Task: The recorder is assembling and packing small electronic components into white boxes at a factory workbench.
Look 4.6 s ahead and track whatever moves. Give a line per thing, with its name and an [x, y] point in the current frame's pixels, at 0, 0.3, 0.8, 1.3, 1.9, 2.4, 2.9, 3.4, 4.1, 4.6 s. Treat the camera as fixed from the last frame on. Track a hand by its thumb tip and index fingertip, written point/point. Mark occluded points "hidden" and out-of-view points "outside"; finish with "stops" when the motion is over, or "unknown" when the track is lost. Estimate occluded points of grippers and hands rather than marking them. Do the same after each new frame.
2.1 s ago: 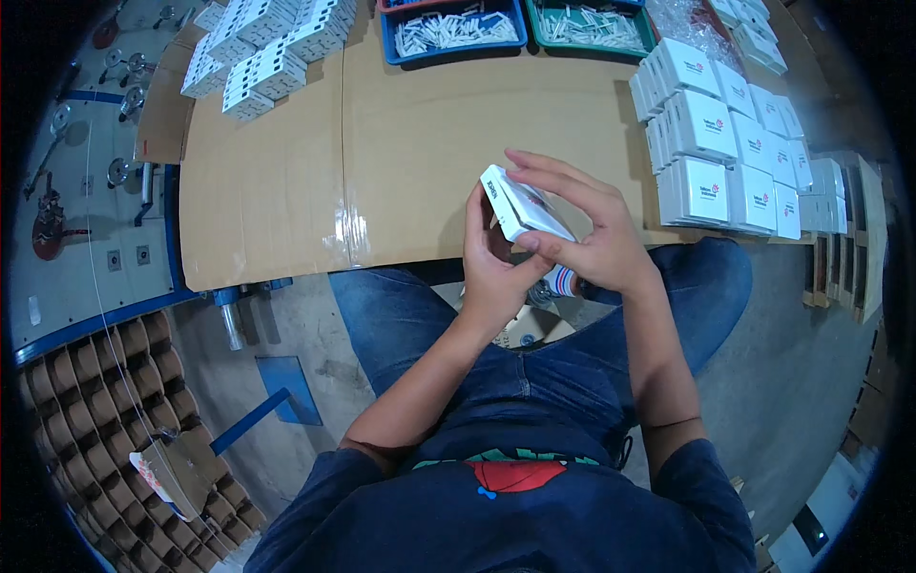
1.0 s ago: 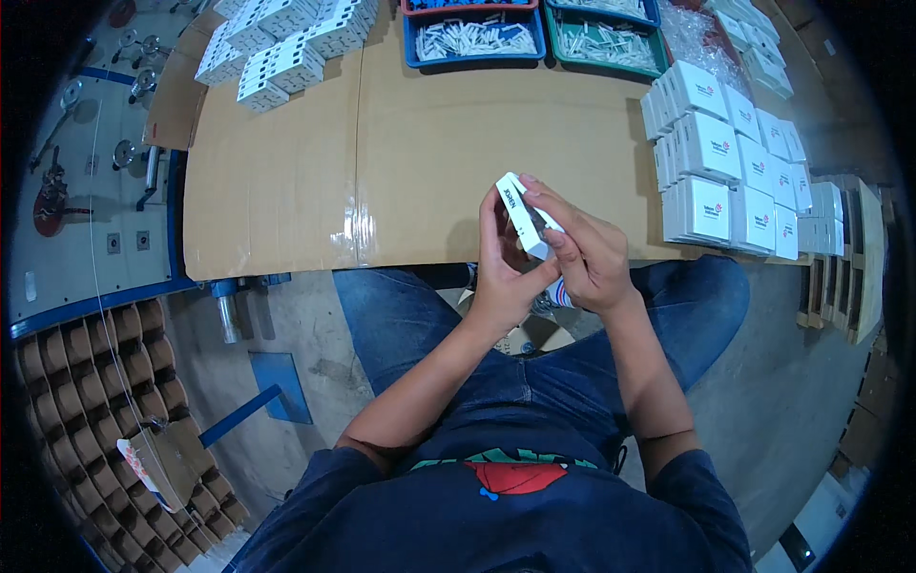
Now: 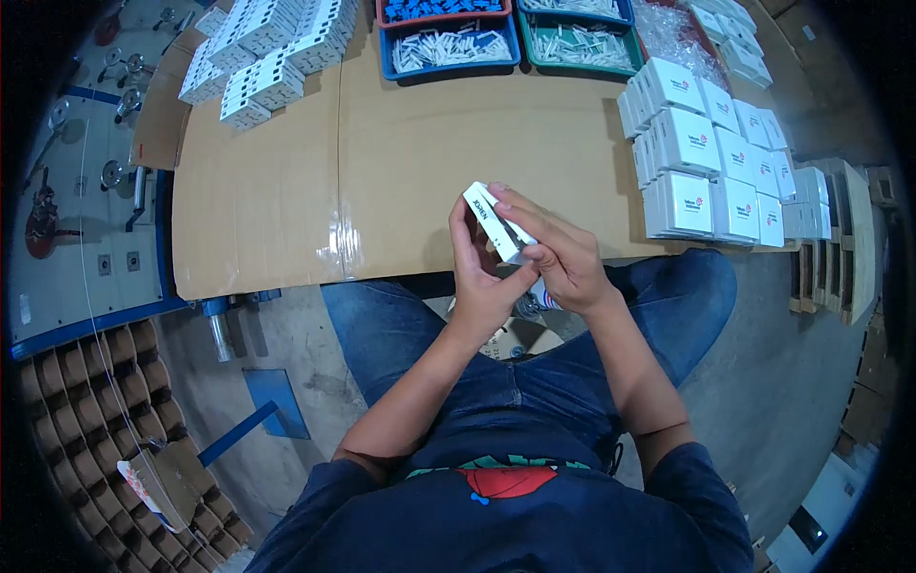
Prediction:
white square plastic housing base: [491, 223] [495, 233] [480, 235] [488, 237] [496, 239] [495, 242] [524, 250] [496, 234] [462, 204] [459, 196]
white square cover with logo: [512, 225] [513, 227] [489, 210] [512, 227] [520, 226] [514, 227] [532, 201] [569, 183] [546, 195] [535, 184]
left hand: [540, 262]/[472, 189] [545, 267]/[469, 190] [486, 227]/[476, 196] [468, 218]/[510, 203] [476, 213]/[521, 202] [476, 217]/[522, 204] [490, 235]/[536, 215] [486, 228]/[482, 189] [481, 233]/[437, 170] [470, 227]/[428, 170]
right hand: [521, 245]/[499, 206] [522, 261]/[506, 204] [516, 292]/[504, 200] [515, 275]/[504, 202] [513, 268]/[509, 197] [512, 262]/[501, 201] [557, 229]/[527, 186] [574, 184]/[570, 166] [556, 189]/[543, 165] [546, 178]/[541, 152]

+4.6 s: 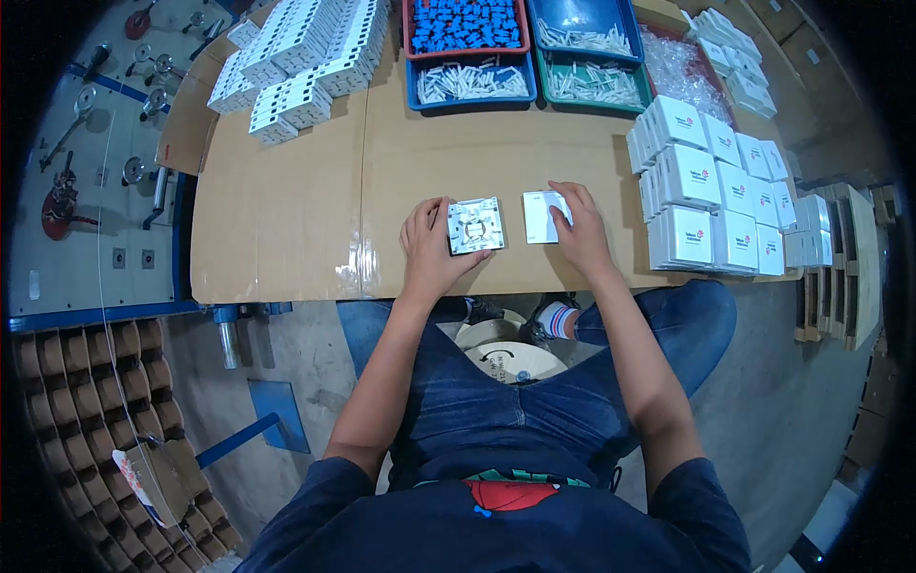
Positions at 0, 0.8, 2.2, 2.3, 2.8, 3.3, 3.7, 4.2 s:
left hand: [483, 255]/[447, 199] [486, 253]/[442, 200] [449, 237]/[433, 214] [447, 239]/[433, 215] [457, 244]/[428, 219] [462, 249]/[433, 223] [462, 244]/[434, 218] [447, 249]/[434, 232]
right hand: [557, 211]/[554, 185] [559, 232]/[577, 206] [637, 146]/[637, 144] [664, 114]/[662, 114] [681, 83]/[671, 76] [663, 70]/[654, 63] [668, 50]/[670, 50] [660, 67]/[660, 68]

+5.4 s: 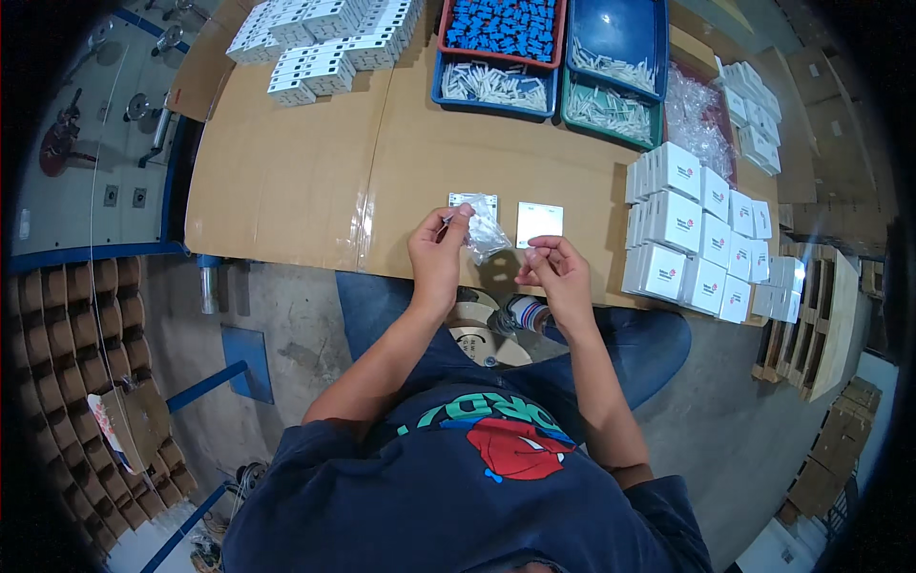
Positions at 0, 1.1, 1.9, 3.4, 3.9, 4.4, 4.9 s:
small clear plastic bag: [488, 235] [500, 266] [494, 241] [511, 269] stops
left hand: [465, 211]/[471, 216] [499, 231]/[504, 233] [495, 243]/[485, 245] [518, 288]/[525, 240] [518, 284]/[512, 248] [520, 281]/[511, 247] [507, 288]/[502, 250]
right hand: [524, 253]/[524, 243] [517, 247]/[513, 229] [518, 247]/[517, 244] [533, 275]/[521, 264] [530, 268]/[519, 254] [533, 273]/[521, 264] [553, 276]/[524, 262]

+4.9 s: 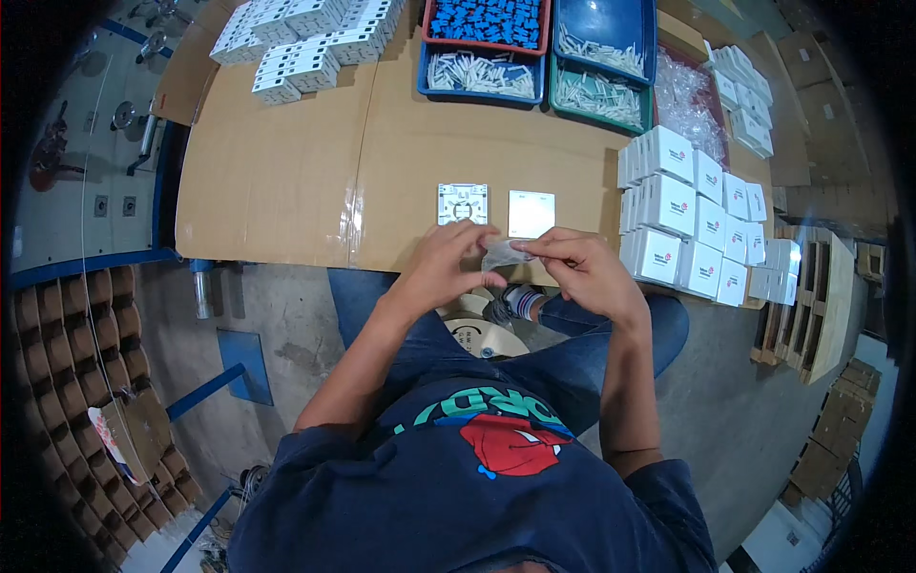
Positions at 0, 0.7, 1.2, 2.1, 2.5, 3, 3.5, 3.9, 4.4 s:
small clear plastic bag: [502, 254] [496, 251] [488, 254] [464, 270] [473, 265] [484, 242] [491, 249] [483, 244] [460, 248]
small white plastic pin: hidden hidden hidden hidden [588, 102] [523, 226] [508, 244] hidden hidden
left hand: [501, 278]/[495, 239] [516, 267]/[512, 235] [507, 263]/[506, 238] [489, 288]/[477, 251] [494, 279]/[484, 248] [506, 259]/[494, 219] [509, 262]/[501, 224] [503, 257]/[491, 221] [480, 257]/[467, 228]
right hand: [548, 264]/[518, 250] [544, 249]/[523, 236] [572, 184]/[569, 177] [592, 93]/[591, 94] [585, 106]/[587, 107] [535, 233]/[533, 220] [517, 253]/[517, 246] [517, 239]/[515, 237] [501, 149]/[503, 146]

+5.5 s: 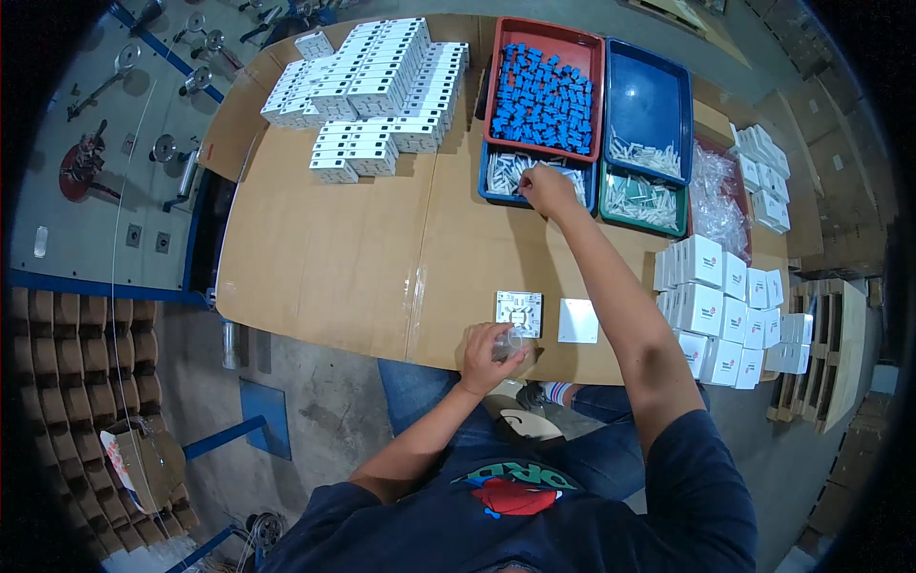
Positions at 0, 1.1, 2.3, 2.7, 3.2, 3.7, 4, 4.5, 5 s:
small white plastic pin: [520, 188] [551, 280] hidden hidden hidden hidden hidden hidden hidden
small white plastic pin: hidden hidden hidden hidden [649, 160] [664, 160] [657, 199] [535, 327] hidden
right hand: [525, 187]/[527, 187] [538, 281]/[541, 278] [565, 292]/[563, 290] [636, 187]/[636, 185] [655, 162]/[654, 158] [661, 160]/[661, 158] [646, 193]/[647, 188] [529, 328]/[530, 323] [537, 318]/[539, 318]

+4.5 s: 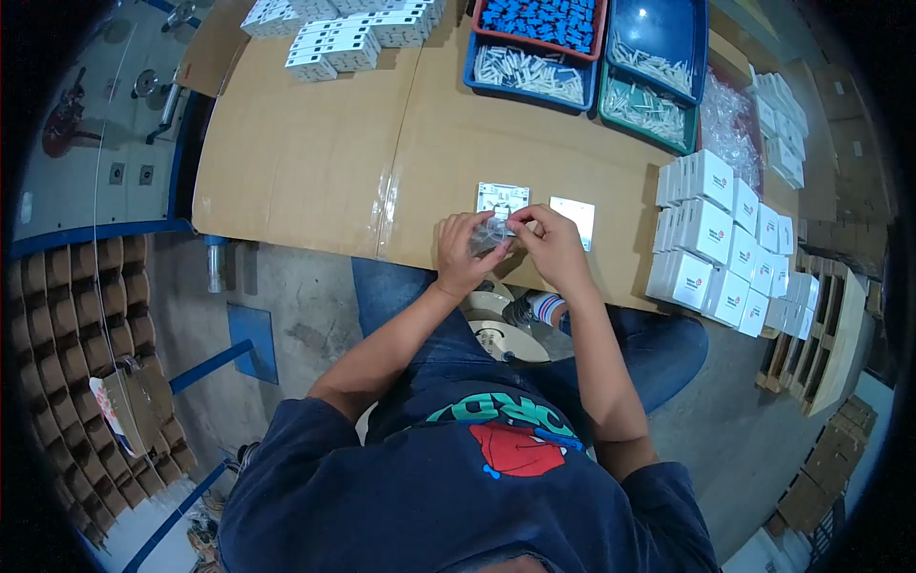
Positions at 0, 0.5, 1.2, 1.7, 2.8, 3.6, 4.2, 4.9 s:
small white plastic pin: hidden hidden hidden hidden [642, 99] [571, 198] [510, 229] hidden
right hand: [513, 225]/[516, 221] [523, 216]/[527, 217] [646, 126]/[644, 122] [643, 122]/[645, 121] [644, 95]/[645, 96] [555, 193]/[555, 185] [504, 230]/[505, 226] [550, 122]/[547, 118]

